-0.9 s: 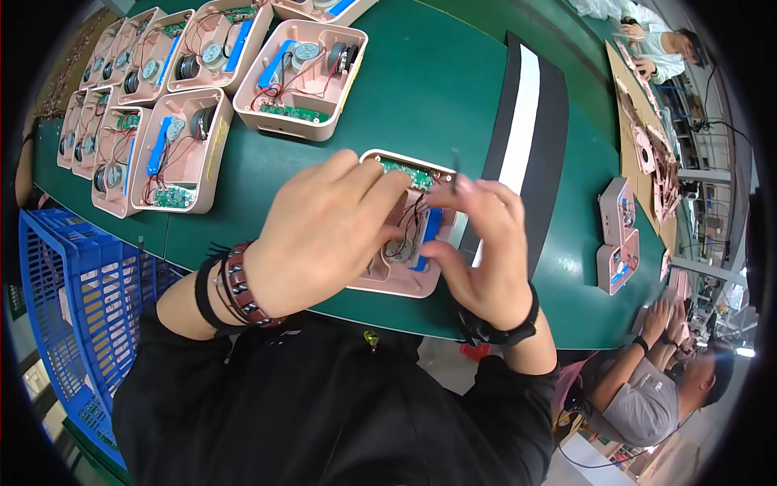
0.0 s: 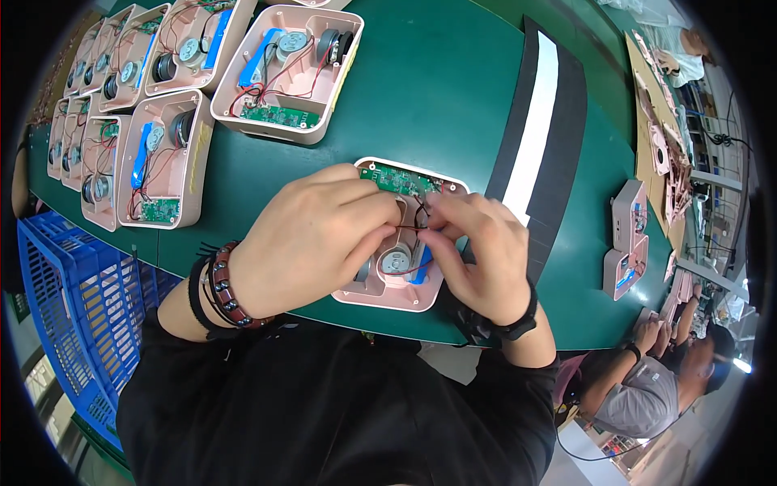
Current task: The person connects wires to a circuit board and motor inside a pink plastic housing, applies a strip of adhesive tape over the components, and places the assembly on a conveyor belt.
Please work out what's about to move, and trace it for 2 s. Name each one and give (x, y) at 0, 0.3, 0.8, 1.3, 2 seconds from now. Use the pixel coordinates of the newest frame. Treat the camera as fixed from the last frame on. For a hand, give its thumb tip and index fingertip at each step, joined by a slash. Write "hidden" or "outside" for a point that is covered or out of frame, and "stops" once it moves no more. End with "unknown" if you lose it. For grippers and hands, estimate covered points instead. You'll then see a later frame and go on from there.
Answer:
small black tape strip: (420, 202) (418, 207) (414, 214) (411, 221) (409, 221)
right hand: (425, 234)/(427, 202) (417, 235)/(428, 226) (415, 232)/(428, 217) (421, 244)/(424, 237) (415, 221)/(421, 218)

